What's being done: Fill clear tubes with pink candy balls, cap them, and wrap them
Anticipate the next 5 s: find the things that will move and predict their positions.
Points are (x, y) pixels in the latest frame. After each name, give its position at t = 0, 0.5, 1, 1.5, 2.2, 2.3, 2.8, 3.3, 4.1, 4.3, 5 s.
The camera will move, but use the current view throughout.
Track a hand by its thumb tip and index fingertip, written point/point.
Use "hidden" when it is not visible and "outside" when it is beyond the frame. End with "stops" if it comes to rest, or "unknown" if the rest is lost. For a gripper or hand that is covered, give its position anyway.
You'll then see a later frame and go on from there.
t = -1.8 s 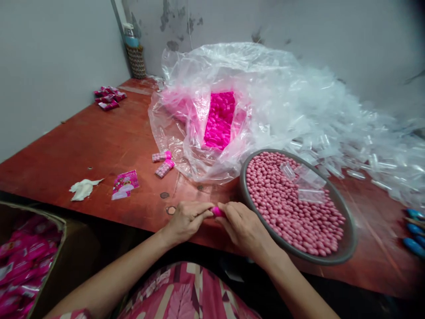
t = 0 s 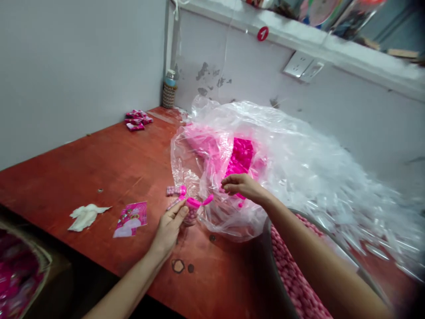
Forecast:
clear candy tube: (191, 215) (192, 216) (193, 216) (194, 217) (197, 215) (197, 214) (199, 213) (185, 198) (182, 204) stops
pink tube cap: (195, 203) (214, 217) (212, 209) (201, 208) (209, 198) (210, 198) (200, 196) (191, 193) (189, 198) stops
clear plastic bag of pink caps: (236, 162) (236, 162) (236, 162) (236, 162) (236, 162) (236, 162) (236, 162) (235, 169) (225, 162) (229, 165) (229, 165)
left hand: (188, 207)/(191, 199) (208, 219)/(214, 211) (203, 209)/(209, 200) (194, 208)/(197, 200) (206, 201)/(206, 198) (207, 200)/(206, 197) (197, 198)/(196, 192) (189, 193)/(187, 186) (202, 207)/(209, 199) (204, 207)/(211, 200) (211, 212)/(214, 202)
right hand: (224, 188)/(220, 187) (216, 214)/(204, 207) (212, 201)/(202, 202) (217, 189)/(210, 199) (206, 213)/(206, 188) (206, 211)/(206, 189) (197, 212)/(195, 189) (244, 165)/(243, 166) (199, 164)/(197, 164) (222, 159)/(220, 159) (318, 244)/(311, 231)

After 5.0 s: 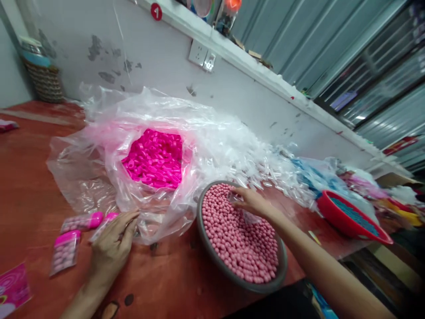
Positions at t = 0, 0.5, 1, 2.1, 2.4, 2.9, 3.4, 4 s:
clear candy tube: (237, 197) (257, 228) (238, 224) (223, 226) (167, 223) (150, 218) (149, 226) (182, 234)
pink tube cap: hidden hidden hidden hidden hidden hidden (154, 221) (199, 230)
left hand: (136, 226)/(139, 212) (195, 237)/(198, 224) (239, 231)/(241, 214) (222, 232)/(223, 221) (170, 227)/(173, 219) (144, 222)/(149, 212) (137, 229)/(141, 220) (182, 246)/(187, 233)
right hand: (235, 202)/(231, 194) (258, 227)/(254, 232) (246, 225)/(243, 220) (234, 228)/(234, 229) (199, 191)/(196, 187) (158, 175)/(159, 176) (159, 232)/(159, 225) (202, 236)/(194, 219)

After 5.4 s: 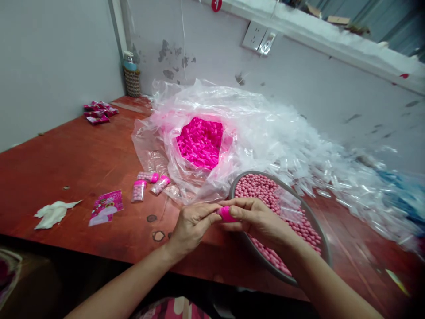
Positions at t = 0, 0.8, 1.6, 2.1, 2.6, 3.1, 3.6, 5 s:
clear candy tube: (216, 214) hidden (159, 193) stops
pink tube cap: (226, 214) (167, 188) stops
clear candy tube: hidden (287, 207) (282, 224) (264, 207) (281, 207) (270, 210) (255, 210) (248, 205)
left hand: (220, 215)/(228, 207) (176, 192)/(179, 184) (239, 253)/(248, 239) unknown
right hand: (230, 211)/(220, 205) (294, 214)/(282, 206) (285, 224)/(279, 219) (268, 216)/(267, 214) (281, 213)/(278, 206) (279, 220)/(276, 203) (263, 216)/(256, 206) (256, 202)/(247, 196)

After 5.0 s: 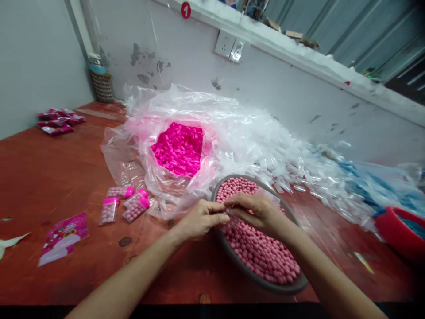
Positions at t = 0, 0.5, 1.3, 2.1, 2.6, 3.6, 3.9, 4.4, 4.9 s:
clear candy tube: (227, 215) (212, 217) (149, 205) (166, 220) (174, 226) (190, 239) (181, 238) (170, 234) (170, 236)
pink tube cap: hidden hidden hidden (176, 209) (194, 227) (196, 222) (187, 221) (180, 218) (177, 218)
left hand: (233, 219)/(232, 225) (218, 216)/(218, 223) (142, 200)/(156, 195) (168, 221)/(174, 217) (190, 243)/(191, 245) (190, 232)/(196, 220) (180, 228)/(187, 220) (169, 227)/(178, 219) (170, 225)/(178, 218)
right hand: (234, 211)/(226, 206) (226, 211)/(211, 204) (166, 168)/(167, 168) (171, 220)/(172, 217) (198, 243)/(198, 245) (188, 243)/(196, 214) (179, 241)/(184, 212) (173, 242)/(174, 209) (169, 239)/(173, 211)

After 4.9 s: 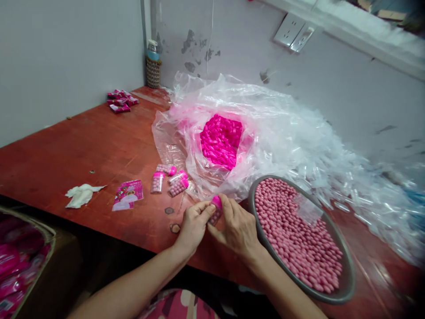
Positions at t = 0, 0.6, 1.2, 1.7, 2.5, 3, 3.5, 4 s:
clear candy tube: (214, 214) (189, 195) (173, 181) stops
pink tube cap: (217, 202) (182, 183) stops
clear candy tube: hidden hidden hidden (309, 216) (305, 231) (297, 215) (307, 219) (255, 203)
left hand: (217, 205)/(222, 202) (178, 181)/(183, 173) (201, 192)/(203, 181) (249, 222)/(255, 212) (309, 221)/(317, 217) (285, 213)/(288, 205) (303, 220)/(312, 217) (256, 201)/(259, 195)
right hand: (213, 217)/(218, 194) (225, 152)/(224, 151) (276, 170)/(272, 169) (310, 219)/(310, 218) (323, 239)/(307, 228) (299, 219)/(297, 214) (317, 229)/(312, 208) (284, 193)/(280, 185)

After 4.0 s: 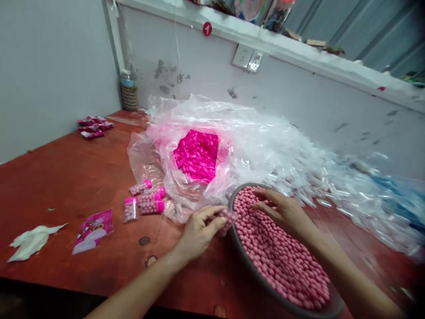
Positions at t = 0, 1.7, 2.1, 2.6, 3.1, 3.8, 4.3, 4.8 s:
clear candy tube: (227, 220) hidden (231, 231) (235, 248) (235, 255) (224, 234) (222, 239) (186, 224)
pink tube cap: hidden (228, 197) (244, 222) (242, 241) (240, 247) (229, 221) (223, 224) (189, 209)
left hand: (227, 218)/(231, 210) (256, 144)/(265, 146) (227, 235)/(234, 226) (235, 254)/(246, 245) (232, 255)/(239, 261) (223, 230)/(227, 221) (223, 235)/(228, 231) (186, 221)/(183, 213)
right hand: (256, 204)/(252, 195) (223, 188)/(222, 185) (245, 240)/(242, 225) (247, 256)/(251, 260) (248, 259)/(249, 262) (225, 251)/(234, 215) (226, 243)/(227, 226) (282, 219)/(280, 207)

